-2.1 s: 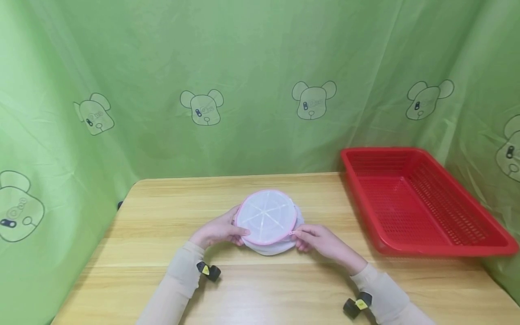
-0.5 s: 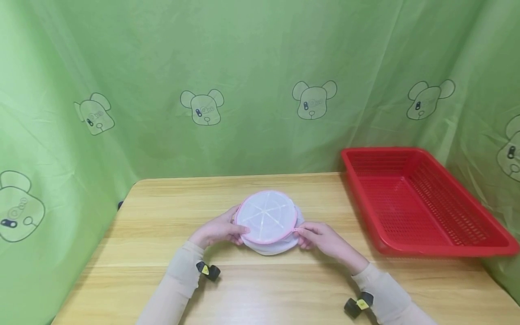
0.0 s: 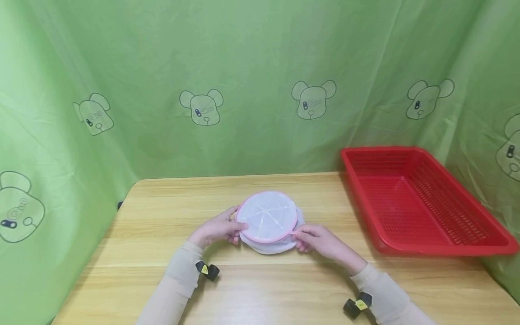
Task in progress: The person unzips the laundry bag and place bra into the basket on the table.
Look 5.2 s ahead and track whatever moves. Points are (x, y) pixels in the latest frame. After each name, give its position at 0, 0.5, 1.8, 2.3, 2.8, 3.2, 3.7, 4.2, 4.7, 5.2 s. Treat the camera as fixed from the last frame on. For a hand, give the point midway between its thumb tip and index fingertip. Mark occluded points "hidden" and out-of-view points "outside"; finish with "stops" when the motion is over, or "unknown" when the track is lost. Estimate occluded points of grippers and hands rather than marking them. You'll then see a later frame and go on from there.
right hand: (306, 236) (304, 240) (298, 245) (299, 245) (302, 242) (302, 242) (304, 240) stops

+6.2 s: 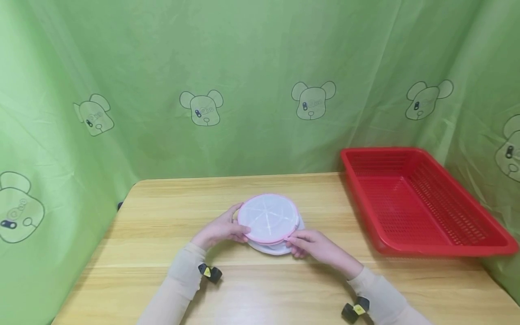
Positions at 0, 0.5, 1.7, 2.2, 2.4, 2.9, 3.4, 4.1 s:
right hand: (301, 242) (302, 241) (305, 239) (307, 236) (308, 235) (310, 231) stops

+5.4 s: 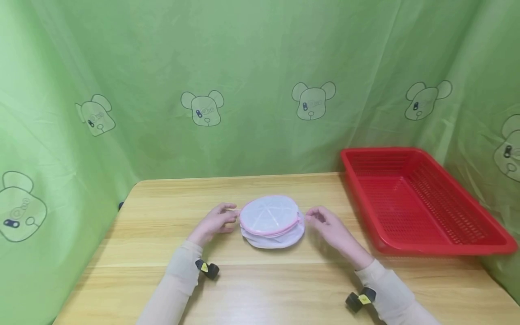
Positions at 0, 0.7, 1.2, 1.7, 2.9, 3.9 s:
left hand: (250, 209) (253, 212) (256, 213) (259, 216) stops
right hand: (319, 214) (301, 203) (281, 219) (282, 222) (281, 218) (288, 210)

